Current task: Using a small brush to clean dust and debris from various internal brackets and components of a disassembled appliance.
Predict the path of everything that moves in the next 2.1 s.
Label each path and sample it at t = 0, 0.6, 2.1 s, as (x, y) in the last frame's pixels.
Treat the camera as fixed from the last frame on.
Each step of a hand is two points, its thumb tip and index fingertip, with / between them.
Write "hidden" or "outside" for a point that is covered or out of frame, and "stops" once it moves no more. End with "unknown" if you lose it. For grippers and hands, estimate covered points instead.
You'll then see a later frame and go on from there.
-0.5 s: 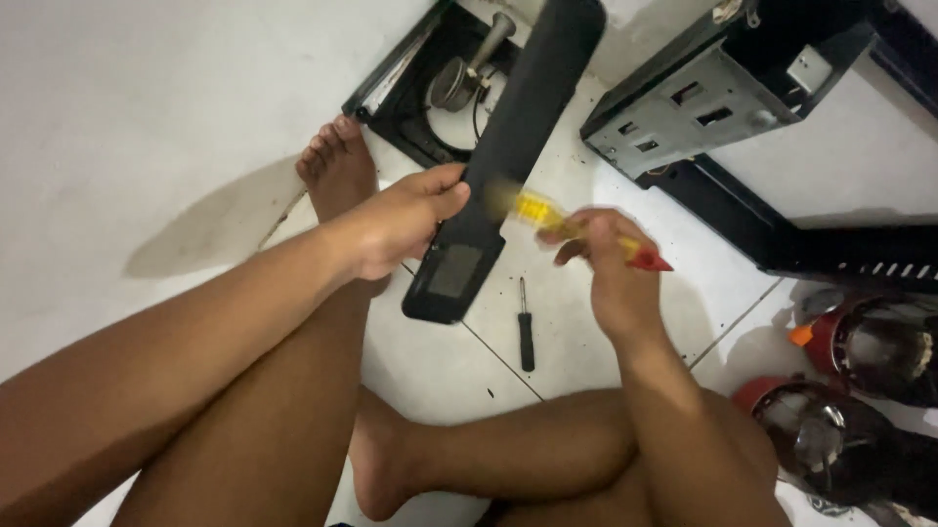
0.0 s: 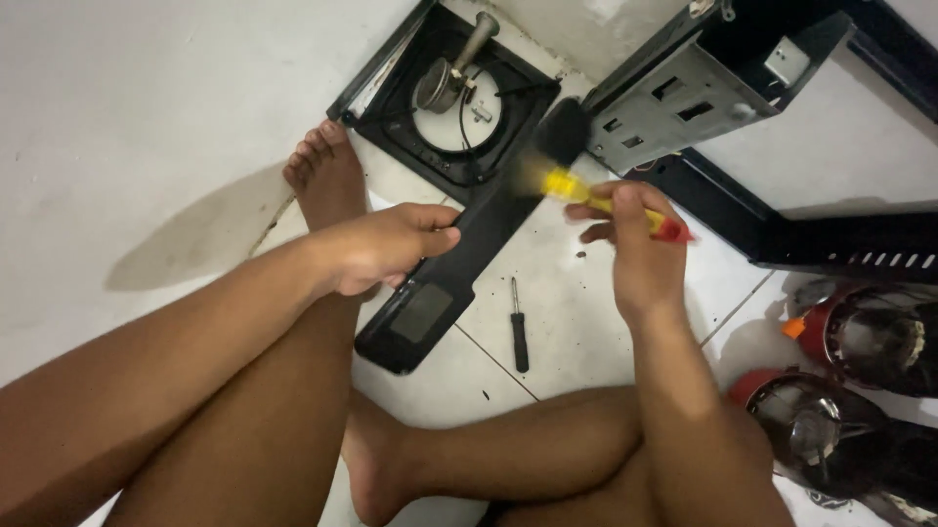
yellow brush with red tip: (601, 203) (572, 229) (631, 182)
right hand: (625, 185)/(597, 194) (568, 210)/(548, 229) (638, 176)/(613, 181)

